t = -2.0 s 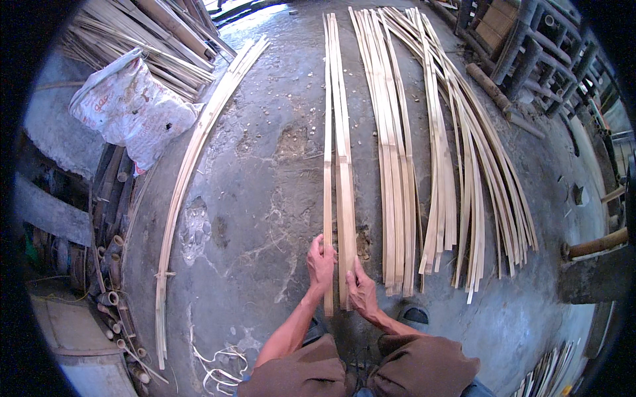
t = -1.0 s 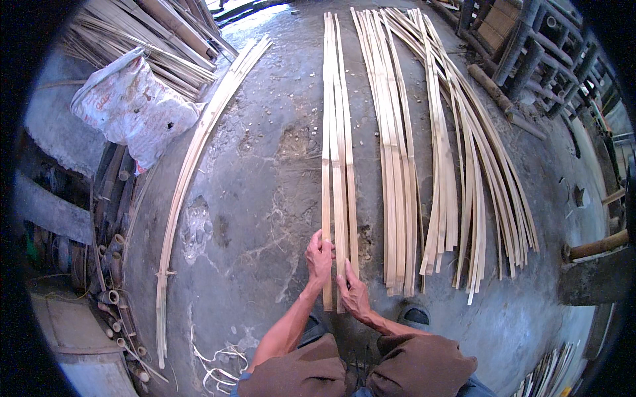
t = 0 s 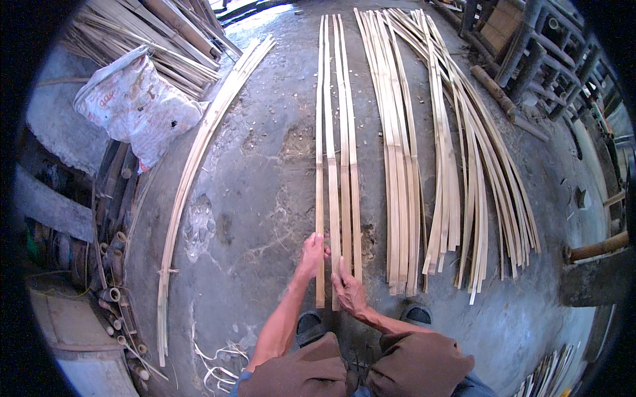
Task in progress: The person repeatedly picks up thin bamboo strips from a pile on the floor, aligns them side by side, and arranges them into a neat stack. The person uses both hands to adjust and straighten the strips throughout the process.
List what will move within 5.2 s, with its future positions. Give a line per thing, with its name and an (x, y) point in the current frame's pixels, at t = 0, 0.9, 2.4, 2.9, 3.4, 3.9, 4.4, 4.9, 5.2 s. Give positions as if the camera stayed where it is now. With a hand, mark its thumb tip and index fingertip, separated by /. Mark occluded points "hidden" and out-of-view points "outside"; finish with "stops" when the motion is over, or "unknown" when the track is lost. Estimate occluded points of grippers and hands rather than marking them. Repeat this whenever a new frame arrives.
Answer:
narrow bamboo strip: (319, 159) (303, 157) (292, 160) stops
pale bamboo strip: (331, 161) (338, 161) (345, 163) (336, 164) (353, 158) (361, 160) (351, 161) stops
pale bamboo strip: (345, 163) (345, 163) (345, 163) (345, 163) (345, 163) (344, 163) (332, 163) stops
pale bamboo strip: (354, 164) (354, 164) (354, 164) (354, 164) (353, 163) (352, 163) (340, 163) stops
left hand: (320, 234)/(328, 238) (296, 228)/(290, 222) (353, 254)/(338, 233) (339, 243)/(338, 251) (358, 242)/(355, 246) (360, 260)/(356, 239) (348, 256)/(343, 235) (361, 255)/(358, 248) (362, 253)/(363, 252)
right hand: (334, 277)/(342, 257) (342, 279)/(352, 262) (358, 272)/(361, 256) (351, 277)/(352, 262) (358, 274)/(367, 255) (364, 269)/(371, 250) (358, 271)/(365, 252) (378, 262)/(385, 246) (393, 254)/(404, 238)

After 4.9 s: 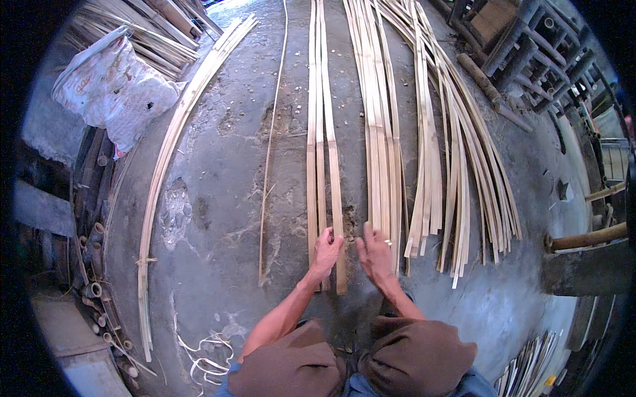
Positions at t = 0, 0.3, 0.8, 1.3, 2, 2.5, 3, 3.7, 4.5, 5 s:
pale bamboo strip: hidden (374, 132) (371, 132) (346, 142) stops
pale bamboo strip: hidden hidden hidden hidden hidden hidden (396, 137) (372, 135) (351, 140) (359, 138)
left hand: (342, 237)/(338, 230) (343, 235)/(344, 235) (344, 230)/(345, 227) (344, 239)/(342, 239) (346, 242)/(338, 239) (351, 242)/(342, 235) (356, 252)/(350, 228) unknown
right hand: (359, 244)/(366, 228) (374, 237)/(386, 221) (370, 238)/(379, 225) (350, 253)/(358, 236) (366, 248)/(378, 228) (379, 244)/(392, 227) (396, 233)/(402, 226) (378, 239)/(384, 228) (356, 254)/(364, 234) (361, 250)/(370, 231)

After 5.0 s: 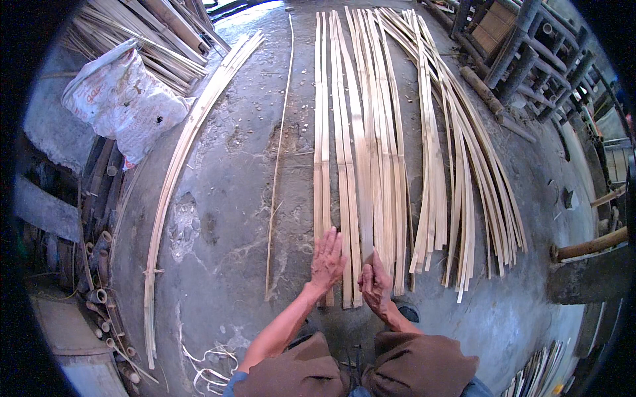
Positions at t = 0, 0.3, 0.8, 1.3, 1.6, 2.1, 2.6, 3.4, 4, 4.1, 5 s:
pale bamboo strip: (318, 163) (317, 162) (316, 160) (314, 161) (313, 161) (313, 161) (300, 162) stops
pale bamboo strip: (326, 163) (325, 162) (324, 160) (321, 161) (321, 161) (320, 161) (308, 163) stops
pale bamboo strip: (362, 157) (344, 152) (333, 156) (329, 161) (328, 162) (327, 161) (315, 163) stops
pale bamboo strip: hidden hidden hidden hidden hidden hidden hidden (386, 156) (355, 161) (354, 160) (334, 162)
left hand: (346, 256)/(339, 234) (333, 249)/(326, 228) (330, 243)/(325, 223) (324, 243)/(321, 225) (322, 244)/(319, 226) (334, 237)/(330, 213) (320, 240)/(317, 217) unknown
right hand: (365, 267)/(374, 247) (353, 263)/(360, 246) (338, 275)/(345, 258) (331, 279)/(339, 259) (328, 282)/(336, 257) (328, 280)/(334, 256) (326, 280)/(330, 262) (386, 251)/(388, 246) (358, 264)/(365, 250) (358, 266)/(365, 250) (334, 273)/(339, 253)

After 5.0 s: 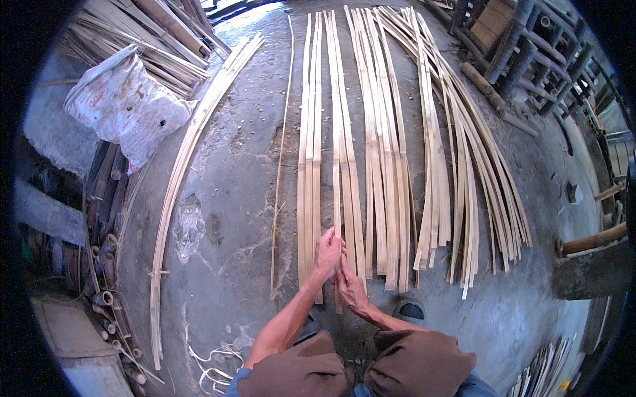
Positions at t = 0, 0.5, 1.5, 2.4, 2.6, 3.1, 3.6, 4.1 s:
pale bamboo strip: (336, 161) (320, 157) (323, 163) (324, 164) (323, 162) (314, 163) (325, 162) (330, 157)
left hand: (338, 235)/(342, 228) (320, 227)/(321, 221) (317, 240)/(310, 226) (308, 227)/(300, 223) (311, 221)/(301, 219) (296, 216)/(296, 218) (300, 216)/(293, 217) (300, 212)/(291, 209)
right hand: (339, 271)/(343, 251) (322, 287)/(323, 264) (326, 285)/(328, 260) (327, 288)/(326, 275) (328, 284)/(325, 275) (321, 285)/(317, 277) (330, 283)/(331, 283) (330, 279)/(335, 280)

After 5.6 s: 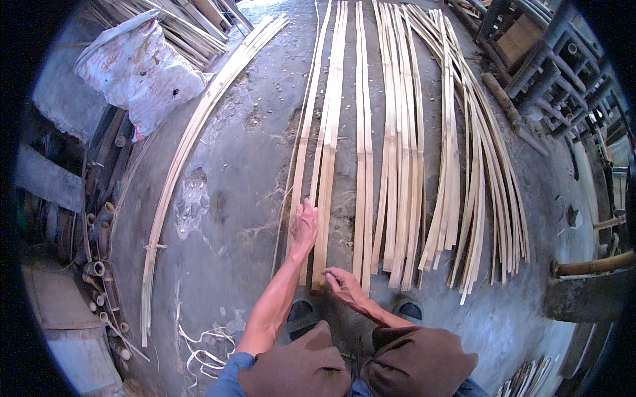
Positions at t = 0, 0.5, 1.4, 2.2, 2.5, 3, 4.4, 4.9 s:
pale bamboo strip: hidden hidden hidden hidden (386, 149) (386, 151) (377, 151) (368, 145)
left hand: (315, 210)/(307, 201) (314, 202)/(305, 193) (334, 210)/(326, 201) (329, 224)/(324, 206) (331, 227)/(330, 208) (332, 225)/(326, 206) (362, 250)/(362, 227) (361, 212)/(364, 212)
right hand: (330, 274)/(325, 271) (342, 266)/(339, 262) (324, 282)/(331, 254) (328, 279)/(333, 250) (327, 281)/(334, 252) (372, 249)/(377, 240) (367, 268)/(375, 251) (360, 269)/(369, 250)

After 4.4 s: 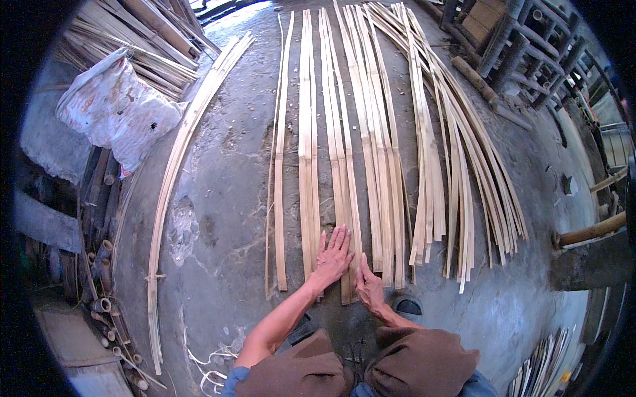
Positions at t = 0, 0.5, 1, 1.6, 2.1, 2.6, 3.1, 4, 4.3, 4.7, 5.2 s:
pale bamboo strip: (350, 155) (339, 151) (330, 156) (321, 160) stops
pale bamboo strip: (369, 149) (369, 149) (369, 149) (369, 149) (369, 149) (369, 149) (359, 153) (351, 157) (356, 155) (341, 152) (328, 159)
left hand: (351, 254)/(347, 232) (341, 218)/(346, 217) (335, 227)/(339, 224) (320, 233)/(315, 219) (321, 239)/(318, 222) (329, 241)/(321, 221) (356, 255)/(348, 227) (352, 252)/(349, 228) (352, 251)/(349, 230) (342, 216)/(346, 222) (335, 229)/(336, 233)
right hand: (358, 272)/(363, 254) (350, 274)/(356, 253) (338, 276)/(342, 255) (328, 276)/(333, 255) (324, 277)/(328, 256) (361, 251)/(372, 231) (369, 255)/(376, 232) (359, 271)/(368, 255) (358, 270)/(369, 253) (346, 269)/(356, 250) (334, 277)/(345, 253)

